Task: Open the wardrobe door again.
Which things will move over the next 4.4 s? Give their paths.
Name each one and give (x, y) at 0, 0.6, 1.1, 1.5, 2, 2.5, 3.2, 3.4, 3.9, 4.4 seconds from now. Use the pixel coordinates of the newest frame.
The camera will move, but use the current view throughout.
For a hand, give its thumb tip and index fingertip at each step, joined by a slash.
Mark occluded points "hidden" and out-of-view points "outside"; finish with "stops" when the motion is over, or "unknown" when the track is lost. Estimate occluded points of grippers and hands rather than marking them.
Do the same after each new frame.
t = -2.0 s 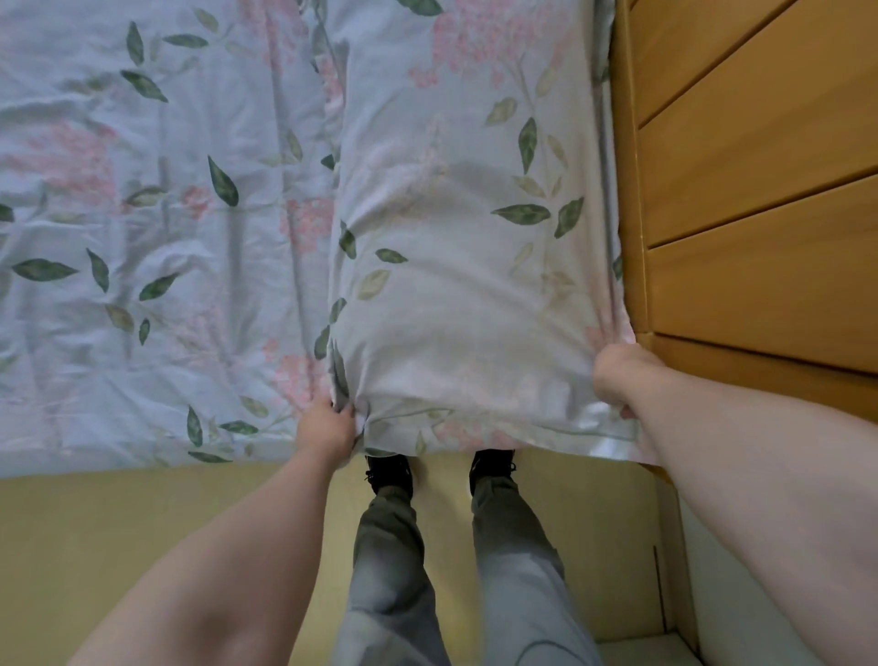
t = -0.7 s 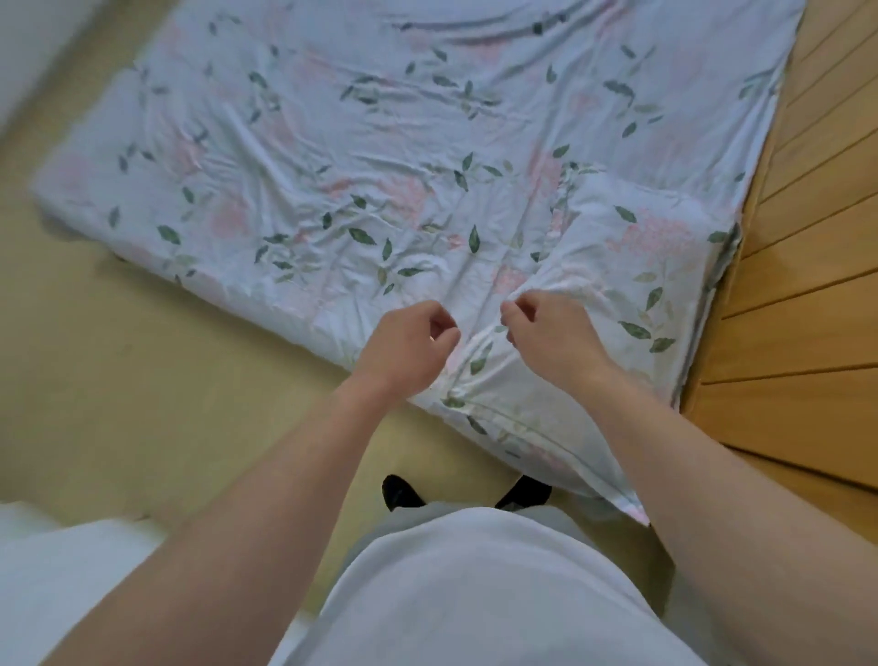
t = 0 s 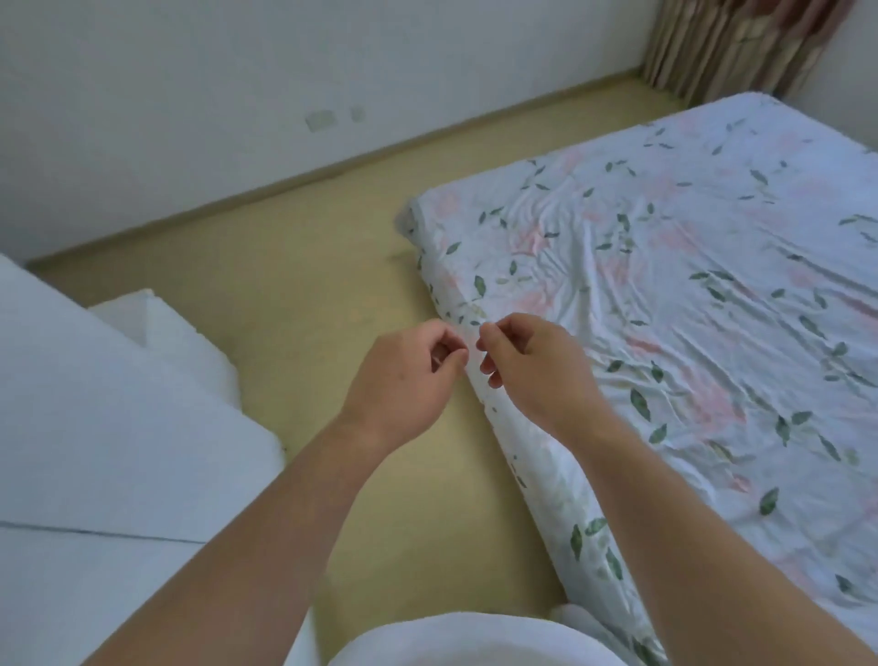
white wardrobe door with black knob: (69, 590) (69, 590) (69, 590) outside outside outside outside hidden hidden hidden
left hand: (462, 353)/(466, 356) (75, 273)/(87, 285) outside outside outside outside unknown
right hand: (487, 322)/(481, 350) (140, 225)/(160, 256) outside outside outside outside unknown

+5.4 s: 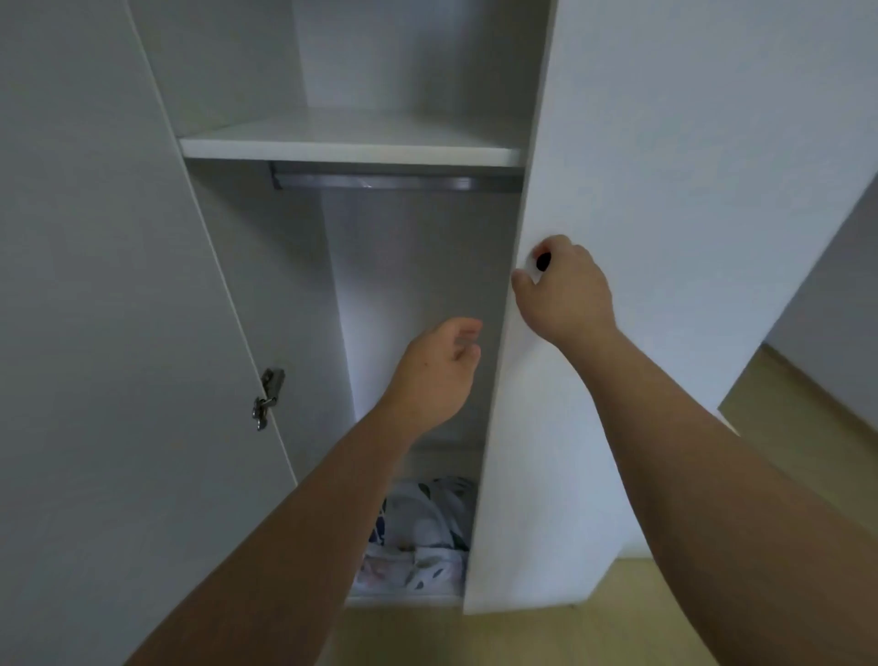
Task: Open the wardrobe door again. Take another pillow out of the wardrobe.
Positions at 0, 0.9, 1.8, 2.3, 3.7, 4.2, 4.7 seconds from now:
white wardrobe door with black knob: (665, 261) outside (701, 606) stops
floral pillow: (418, 536) (418, 536) (418, 536) (418, 536) (430, 517) (450, 506) (452, 521)
left hand: (472, 342)/(480, 322) outside (719, 489)/(732, 490) (461, 485)/(467, 491) (441, 559)/(446, 556) (438, 535)/(436, 518) (429, 539)/(420, 519)
right hand: (522, 268)/(537, 257) outside (820, 537)/(820, 526) (523, 496)/(518, 487) (480, 514)/(484, 535) (463, 501)/(456, 512) (447, 489)/(438, 500)

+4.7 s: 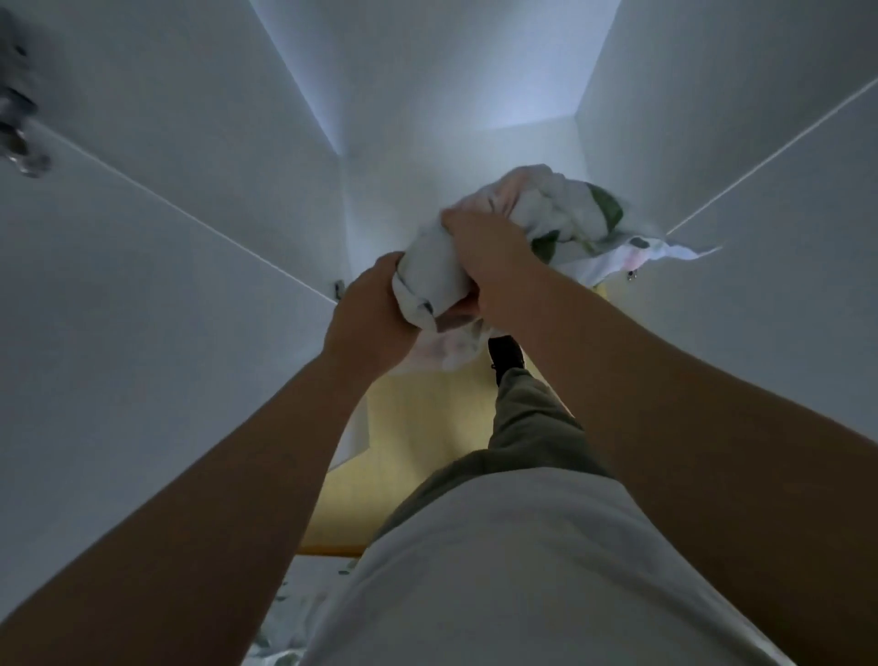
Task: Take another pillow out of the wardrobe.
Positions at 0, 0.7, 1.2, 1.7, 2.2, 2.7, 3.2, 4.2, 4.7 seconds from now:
white wardrobe door with black knob: (137, 357) (137, 357) (137, 357) hidden hidden hidden outside outside outside
left hand: (427, 299)/(409, 270) (419, 549)/(331, 398) unknown
right hand: (445, 227)/(433, 242) (213, 249)/(301, 236) outside/(134, 413) outside/(13, 610) (452, 514)/(509, 613) (725, 445)/(744, 292) outside outside unknown

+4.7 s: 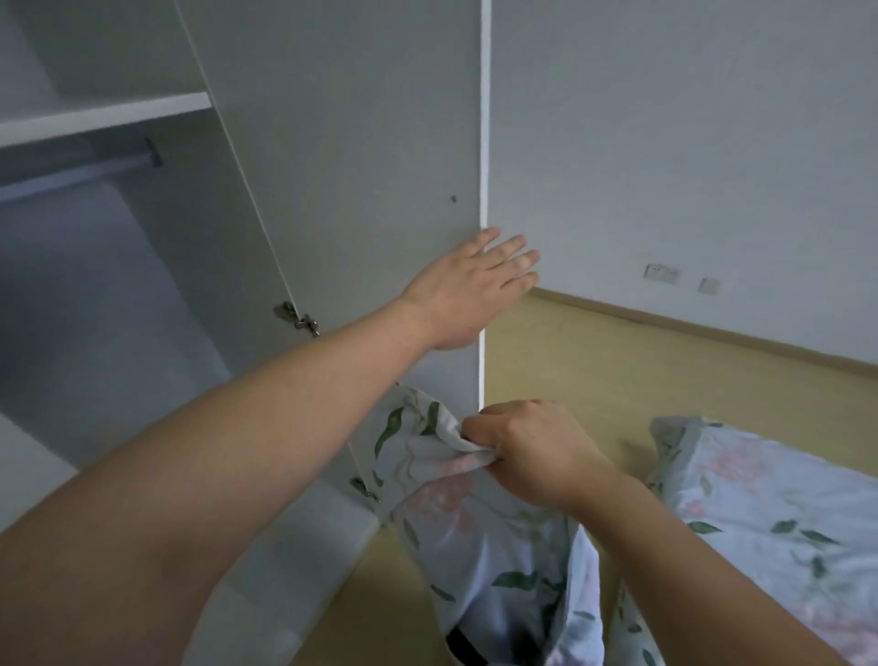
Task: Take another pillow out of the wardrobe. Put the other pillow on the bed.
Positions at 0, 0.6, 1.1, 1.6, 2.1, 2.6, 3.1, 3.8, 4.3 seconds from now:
white wardrobe door with black knob: (370, 178) (321, 225) (182, 267) (140, 266) (132, 269) (132, 269) hidden hidden hidden
floral pillow: (487, 536) (444, 545) (260, 576) (183, 520) (249, 447) (373, 368) (511, 290) (661, 224) (758, 192)
left hand: (482, 299)/(530, 265) (414, 336)/(406, 359) (165, 388)/(177, 351) (76, 399)/(103, 336) (124, 402)/(137, 391) (320, 363)/(313, 362) (490, 243)/(503, 249) (667, 182)/(675, 184) (768, 172)/(770, 158)
right hand: (484, 459)/(486, 442) (430, 436)/(447, 441) (280, 430)/(313, 432) (190, 403)/(242, 403) (291, 341)/(303, 350) (387, 284)/(407, 293) (577, 251)/(594, 255) (727, 228)/(726, 238) (844, 196)/(844, 200)

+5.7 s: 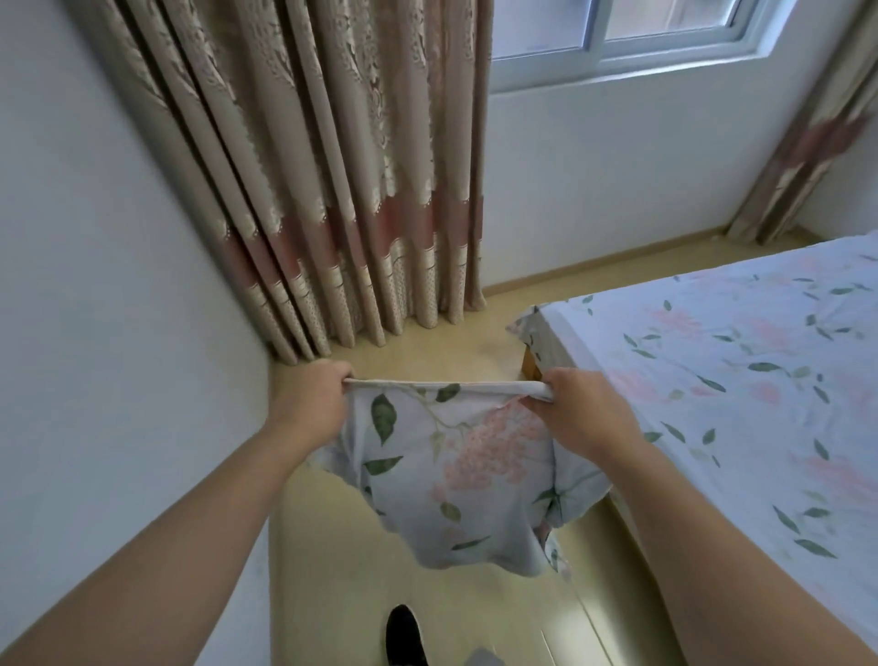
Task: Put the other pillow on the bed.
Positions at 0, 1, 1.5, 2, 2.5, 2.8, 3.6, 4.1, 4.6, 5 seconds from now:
floral pillow: (460, 467) (488, 172) (545, 135) (636, 109) (720, 90) (776, 87) outside outside outside outside
left hand: (331, 386)/(356, 383) (475, 147)/(468, 139) (548, 106)/(554, 106) (640, 82)/(635, 87) (733, 74)/(740, 71) (787, 73)/(792, 66) outside outside outside outside
right hand: (520, 394)/(543, 407) (542, 150)/(550, 156) (590, 145)/(584, 143) (661, 104)/(666, 108) (745, 92)/(749, 101) (806, 85)/(804, 95) outside outside outside outside

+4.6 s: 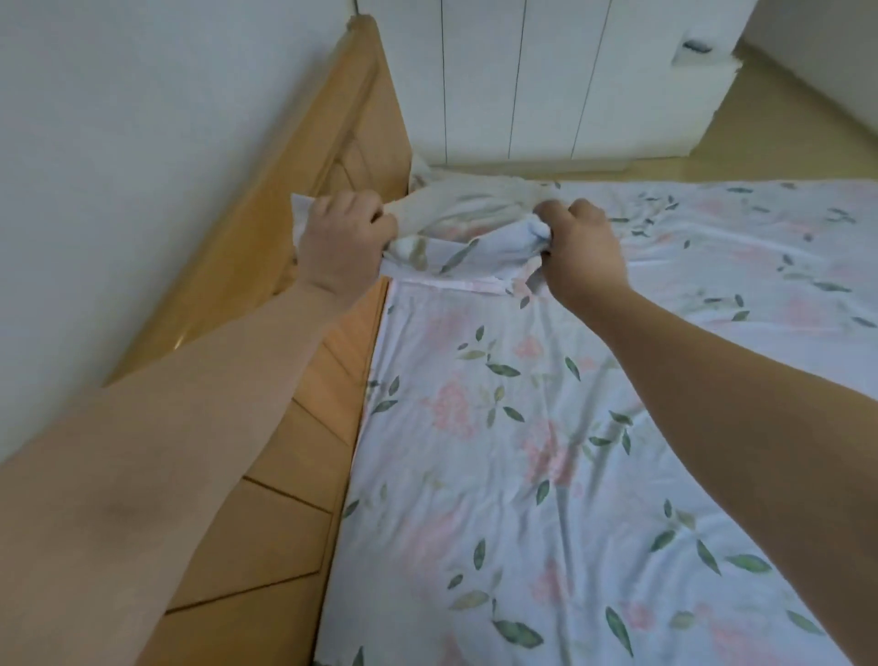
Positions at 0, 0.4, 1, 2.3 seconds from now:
floral pillow: (460, 233) (439, 352) (446, 374) (439, 478)
left hand: (371, 237)/(374, 241) (352, 425)/(364, 424) (394, 445)/(380, 443) (329, 618)/(333, 622)
right hand: (554, 264)/(545, 224) (499, 418)/(494, 406) (446, 511)/(479, 474) (523, 610)/(514, 594)

